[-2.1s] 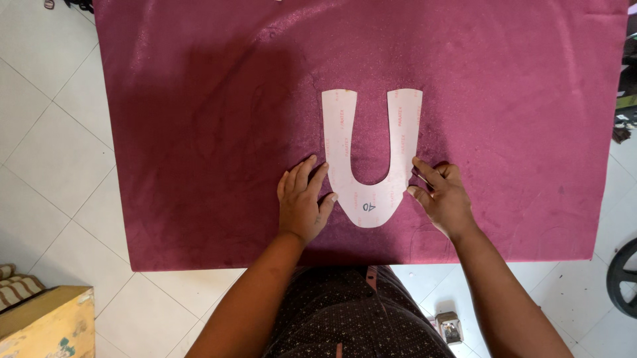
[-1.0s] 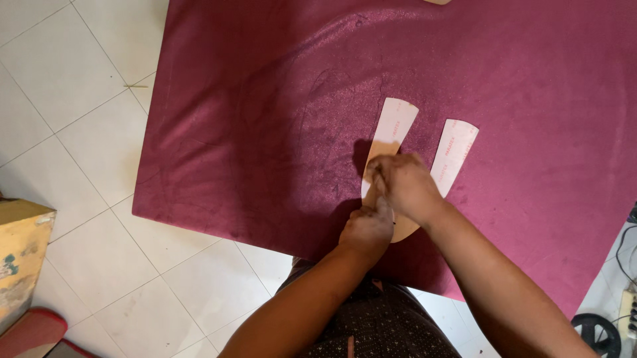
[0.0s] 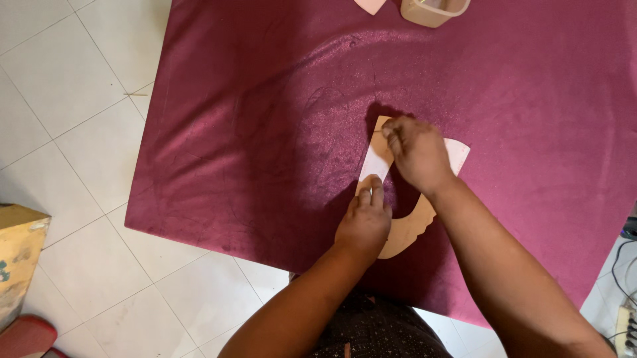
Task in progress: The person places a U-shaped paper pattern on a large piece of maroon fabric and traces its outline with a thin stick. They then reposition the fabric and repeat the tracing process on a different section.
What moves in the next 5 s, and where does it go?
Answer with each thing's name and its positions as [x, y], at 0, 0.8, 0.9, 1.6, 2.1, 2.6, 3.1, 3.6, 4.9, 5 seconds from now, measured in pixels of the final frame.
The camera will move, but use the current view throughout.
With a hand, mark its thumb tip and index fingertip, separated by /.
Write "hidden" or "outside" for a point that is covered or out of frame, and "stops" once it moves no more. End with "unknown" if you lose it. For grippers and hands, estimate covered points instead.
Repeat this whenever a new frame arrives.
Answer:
thin tracing stick: [383, 130] [390, 112] [389, 114] [405, 115] [412, 121] [419, 124] [407, 157] [421, 130] [385, 211] [383, 212]
left hand: [378, 217]/[380, 199] [372, 180]/[390, 144] [373, 180]/[390, 145] [373, 176]/[393, 137] [366, 180]/[389, 142] [360, 182]/[386, 145] [368, 178]/[388, 143] [367, 174]/[389, 142] [358, 191]/[385, 145] [358, 190]/[384, 145]
right hand: [376, 125]/[377, 125] [382, 100]/[388, 95] [384, 100]/[390, 96] [392, 103]/[393, 98] [406, 114]/[409, 111] [416, 115]/[421, 114] [402, 156]/[402, 149] [417, 118]/[421, 121] [392, 219]/[387, 209] [392, 221]/[388, 212]

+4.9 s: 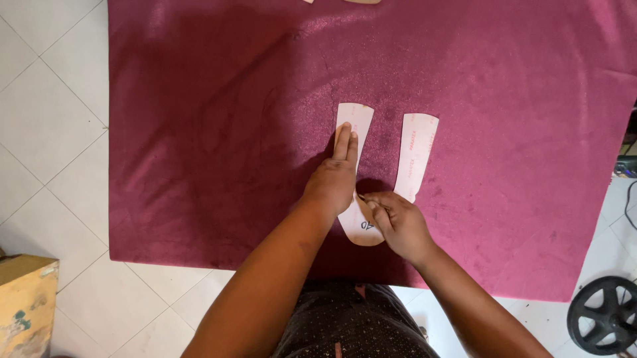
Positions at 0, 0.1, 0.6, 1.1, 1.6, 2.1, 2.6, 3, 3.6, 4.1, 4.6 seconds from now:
thin tracing stick: [364, 198] [363, 199] [388, 207] [403, 189] [402, 197] [394, 206] [362, 203] [410, 154] [410, 147] [417, 117] [421, 114]
left hand: [334, 182]/[352, 130] [333, 181]/[351, 130] [333, 183]/[351, 133] [333, 182]/[350, 133] [333, 182]/[350, 134] [332, 185]/[351, 134] [335, 182]/[352, 132] [355, 170]/[354, 141] [357, 181]/[396, 147] [358, 186]/[405, 144] [357, 190]/[405, 143]
right hand: [372, 205]/[366, 195] [373, 207]/[368, 198] [388, 211]/[387, 207] [402, 197]/[403, 195] [403, 197]/[402, 195] [398, 207]/[400, 205] [368, 211]/[368, 206] [414, 159]/[413, 156] [416, 143]/[416, 140] [419, 122]/[418, 119] [419, 115]/[419, 114]

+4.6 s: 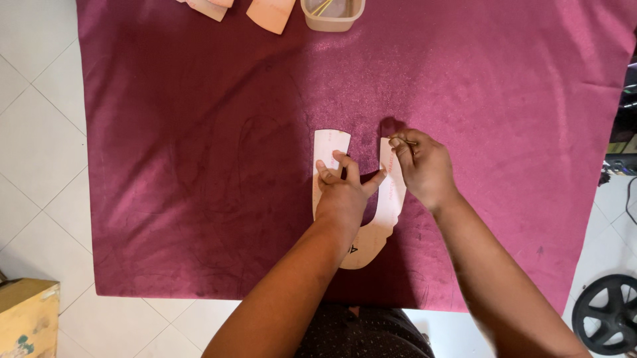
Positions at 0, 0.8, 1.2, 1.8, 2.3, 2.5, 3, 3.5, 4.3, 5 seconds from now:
thin tracing stick: [395, 138] [405, 141] [413, 141] [424, 145] [421, 146] [415, 178] [406, 208] [403, 218] [392, 240] [389, 245]
left hand: [338, 214]/[383, 165] [338, 226]/[384, 166] [338, 228]/[382, 168] [337, 207]/[383, 166] [335, 208]/[381, 169] [340, 203]/[383, 168] [335, 203]/[381, 169] [331, 202]/[380, 171] stops
right hand: [392, 140]/[394, 138] [410, 143]/[409, 142] [411, 144]/[409, 142] [423, 149]/[424, 148] [423, 149]/[422, 150] [418, 183]/[415, 187] [409, 212]/[407, 219] [406, 221]/[403, 224] [395, 244]/[394, 240] [391, 252]/[389, 247]

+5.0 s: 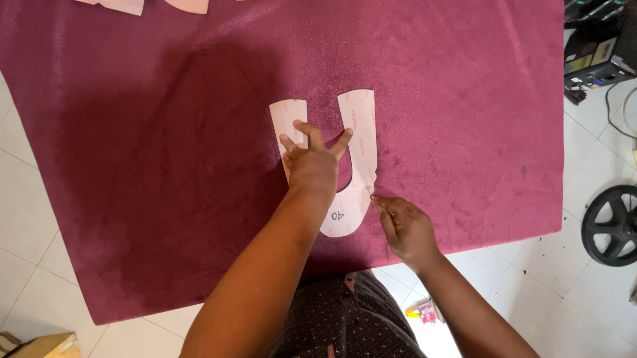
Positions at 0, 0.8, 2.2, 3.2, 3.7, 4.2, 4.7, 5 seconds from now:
thin tracing stick: [377, 200] [377, 202] [371, 217] [349, 239] [338, 245] [336, 243] [317, 234] [308, 228]
left hand: [307, 177]/[348, 128] [304, 176]/[347, 128] [306, 188]/[346, 129] [302, 183]/[344, 130] [303, 181]/[339, 129] [316, 203]/[326, 128] [319, 202]/[314, 136] [316, 187]/[312, 133]
right hand: [380, 206]/[378, 203] [380, 210]/[378, 205] [373, 223]/[372, 219] [358, 246]/[357, 248] [348, 253]/[345, 250] [346, 247]/[341, 245] [327, 244]/[322, 236] [316, 238]/[309, 228]

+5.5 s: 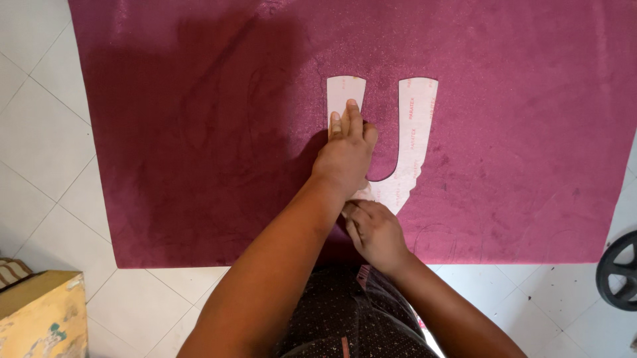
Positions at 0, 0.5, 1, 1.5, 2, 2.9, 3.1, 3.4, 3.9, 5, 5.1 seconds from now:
thin tracing stick: [346, 211] [382, 228] [341, 195] [389, 173] [345, 202] [331, 184] [341, 211] [414, 205] [345, 210] [397, 215] [386, 227]
left hand: [364, 182]/[366, 120] [362, 181]/[363, 124] [347, 166]/[348, 134] [377, 191]/[368, 172] [384, 201]/[380, 184] [384, 203]/[383, 180] [389, 205]/[386, 179] [362, 197]/[363, 183] [347, 193]/[356, 177] [353, 199]/[366, 184] [352, 199]/[367, 184]
right hand: [350, 223]/[348, 212] [387, 234]/[385, 233] [346, 207]/[343, 199] [399, 188]/[393, 181] [357, 213]/[349, 207] [347, 201]/[335, 191] [352, 217]/[342, 211] [413, 205]/[408, 207] [356, 221]/[349, 209] [401, 220]/[399, 228] [390, 229]/[390, 232]

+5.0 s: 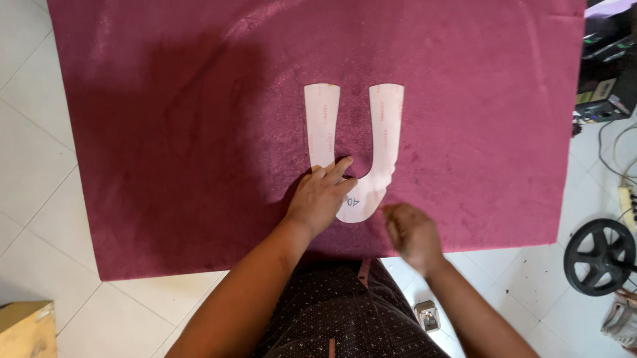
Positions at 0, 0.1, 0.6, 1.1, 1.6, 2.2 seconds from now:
U-shaped paper pattern marked 40: [363, 187] [363, 187] [363, 187] [369, 193] [352, 187] [361, 106]
thin tracing stick: [383, 210] [374, 222] [420, 213] [485, 217] [400, 204] [460, 206]
left hand: [342, 197]/[353, 182] [341, 197]/[354, 182] [367, 226]/[355, 180] [358, 197]/[332, 180] [321, 181]/[314, 176] [314, 159]/[317, 147]
right hand: [388, 214]/[387, 223] [378, 224]/[378, 227] [431, 209]/[425, 213] [494, 225]/[473, 213] [390, 204]/[382, 190] [462, 181]/[436, 179]

